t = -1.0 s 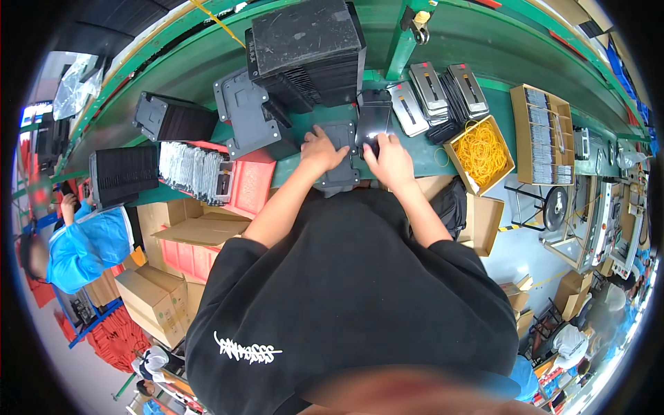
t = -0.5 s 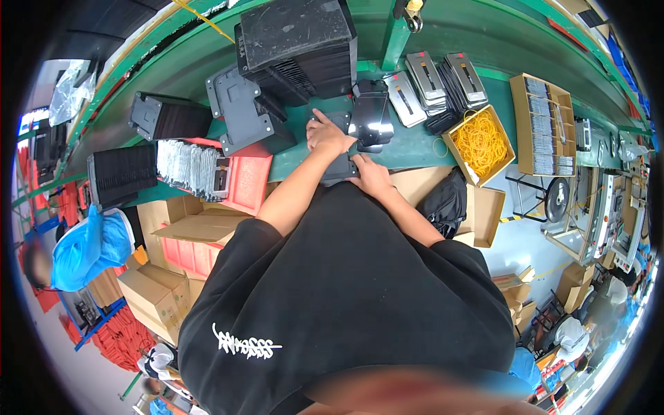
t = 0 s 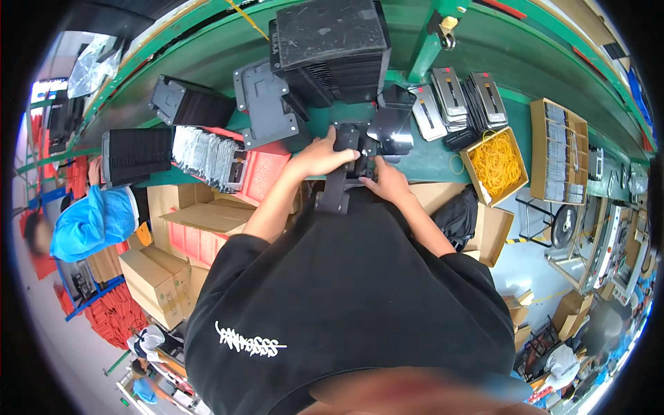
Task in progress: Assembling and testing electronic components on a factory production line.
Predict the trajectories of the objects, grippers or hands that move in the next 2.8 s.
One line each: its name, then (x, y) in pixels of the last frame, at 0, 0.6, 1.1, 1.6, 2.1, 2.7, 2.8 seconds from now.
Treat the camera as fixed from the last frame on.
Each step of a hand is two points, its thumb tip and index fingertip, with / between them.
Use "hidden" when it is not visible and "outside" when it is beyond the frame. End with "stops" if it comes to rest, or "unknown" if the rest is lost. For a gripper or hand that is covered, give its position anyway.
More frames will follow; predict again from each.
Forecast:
dark gray plastic plate: (339, 169) (266, 100) stops
left hand: (356, 155)/(328, 127) (272, 73)/(225, 61) (286, 88)/(248, 55) (277, 92)/(238, 50) (337, 163)/(335, 140) (343, 149)/(329, 126) (347, 149)/(331, 124)
right hand: (363, 183)/(373, 158) (337, 165)/(354, 130) (339, 162)/(354, 129) (338, 163)/(354, 130) (340, 164)/(354, 130) (384, 124)/(412, 103) (385, 125)/(413, 105)

